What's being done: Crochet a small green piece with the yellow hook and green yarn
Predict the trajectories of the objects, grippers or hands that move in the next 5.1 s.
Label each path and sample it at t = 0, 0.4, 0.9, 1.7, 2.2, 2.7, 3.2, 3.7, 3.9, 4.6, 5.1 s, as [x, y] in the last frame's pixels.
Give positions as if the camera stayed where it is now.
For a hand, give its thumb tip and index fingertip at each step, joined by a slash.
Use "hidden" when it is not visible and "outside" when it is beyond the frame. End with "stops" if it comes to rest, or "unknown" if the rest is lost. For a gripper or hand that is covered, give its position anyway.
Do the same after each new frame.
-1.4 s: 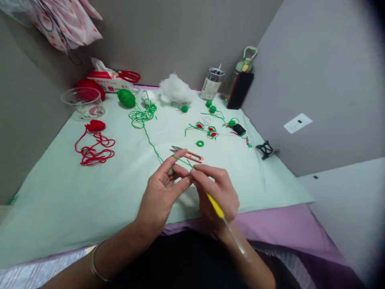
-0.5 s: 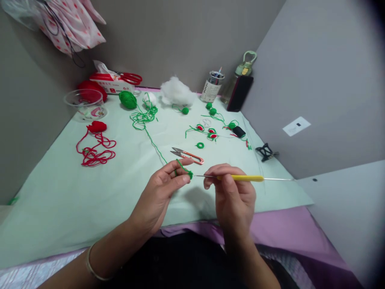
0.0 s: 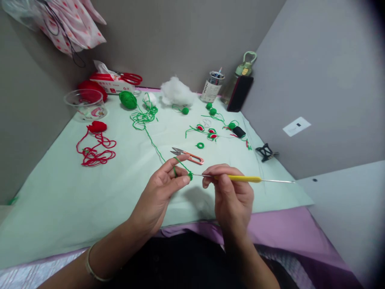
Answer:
yellow crochet hook: [244, 178] [243, 179] [235, 178] [219, 211] [233, 170] [238, 172] [246, 187] [244, 179] [241, 175] [246, 202] [247, 196]
small green crochet piece with working yarn: [190, 176] [192, 177] [194, 181] [193, 179] [199, 181] [198, 183] [196, 184] [199, 182] [199, 183] [197, 183] [192, 179]
left hand: [193, 174]/[191, 156] [193, 176]/[191, 157] [196, 178]/[186, 150] [196, 179]/[189, 155] [193, 178]/[194, 161] [192, 179]/[195, 164] [191, 178]/[193, 162] [191, 178]/[193, 160] [191, 178]/[194, 161] [192, 178]/[193, 164] [191, 175]/[192, 160]
right hand: [222, 174]/[211, 175] [220, 174]/[210, 175] [216, 175]/[205, 176] [197, 183]/[192, 175] [218, 169]/[209, 174] [220, 173]/[210, 177] [216, 182]/[207, 182] [222, 176]/[211, 177] [223, 174]/[213, 177] [214, 189]/[203, 187] [215, 185]/[205, 182]

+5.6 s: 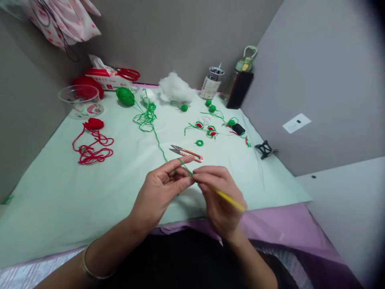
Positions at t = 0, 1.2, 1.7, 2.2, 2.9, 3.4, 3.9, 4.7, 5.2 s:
yellow crochet hook: [229, 199] [231, 178] [228, 192] [223, 205] [234, 166] [243, 188] [231, 227] [238, 183] [241, 183]
left hand: [195, 177]/[194, 159] [197, 177]/[195, 158] [192, 174]/[195, 161] [195, 173]/[192, 154] [193, 174]/[194, 164] [190, 175]/[191, 164] [187, 175]/[186, 161] [194, 176]/[196, 165] [195, 175]/[195, 165]
right hand: [199, 184]/[191, 177] [206, 174]/[200, 172] [201, 181]/[194, 177] [198, 180]/[192, 173] [220, 167]/[211, 171] [213, 182]/[202, 179] [199, 193]/[192, 186] [211, 176]/[201, 175] unknown

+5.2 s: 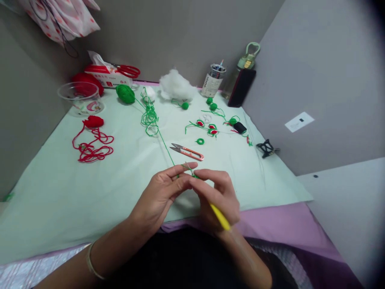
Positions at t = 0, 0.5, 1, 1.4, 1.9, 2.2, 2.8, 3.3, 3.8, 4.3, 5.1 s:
yellow crochet hook: [243, 182] [246, 182] [237, 179] [219, 206] [236, 168] [247, 182] [241, 196] [233, 185] [244, 185] [210, 215] [233, 186]
left hand: [196, 174]/[196, 163] [192, 171]/[189, 158] [197, 178]/[184, 146] [195, 173]/[179, 144] [193, 172]/[189, 151] [193, 172]/[190, 153] [191, 170]/[189, 153] [193, 175]/[193, 158] [189, 168]/[190, 157] [195, 175]/[194, 157] [196, 175]/[194, 157]

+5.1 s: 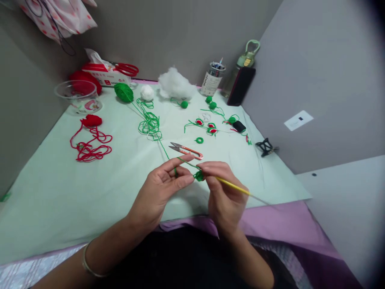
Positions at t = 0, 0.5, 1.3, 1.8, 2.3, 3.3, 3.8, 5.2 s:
yellow crochet hook: [232, 185] [240, 168] [248, 175] [248, 188] [233, 224] [246, 184] [247, 189] [248, 187]
small green crochet piece with working yarn: [199, 175] [199, 177] [198, 178] [195, 177] [190, 180] [194, 178] stops
right hand: [206, 175]/[201, 170] [226, 166]/[213, 169] [225, 173]/[211, 172] [217, 182]/[204, 179] [199, 194]/[189, 187] [218, 179]/[206, 176] stops

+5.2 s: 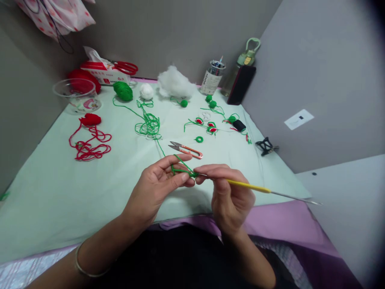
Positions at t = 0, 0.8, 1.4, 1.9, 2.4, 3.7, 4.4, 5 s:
yellow crochet hook: [247, 185] [248, 192] [248, 188] [247, 203] [245, 180] hidden [241, 180] [236, 177]
right hand: [218, 177]/[207, 175] [214, 182]/[202, 179] [217, 181]/[205, 178] [211, 186]/[200, 181] [218, 174]/[207, 173] unknown

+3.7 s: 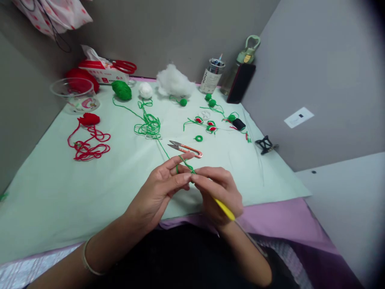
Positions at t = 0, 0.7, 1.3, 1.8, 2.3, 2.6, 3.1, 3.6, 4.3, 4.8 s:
yellow crochet hook: hidden [241, 178] [236, 176] [240, 176] [235, 181] [238, 182] [236, 182] [241, 184] [234, 196] hidden
left hand: [195, 171]/[196, 153] [192, 173]/[192, 155] [191, 170]/[191, 155] [191, 173]/[193, 158] [196, 174]/[192, 153] [192, 169]/[192, 152] [184, 160]/[188, 151] [187, 165]/[187, 147] [201, 176]/[197, 156] [192, 168]/[194, 155]

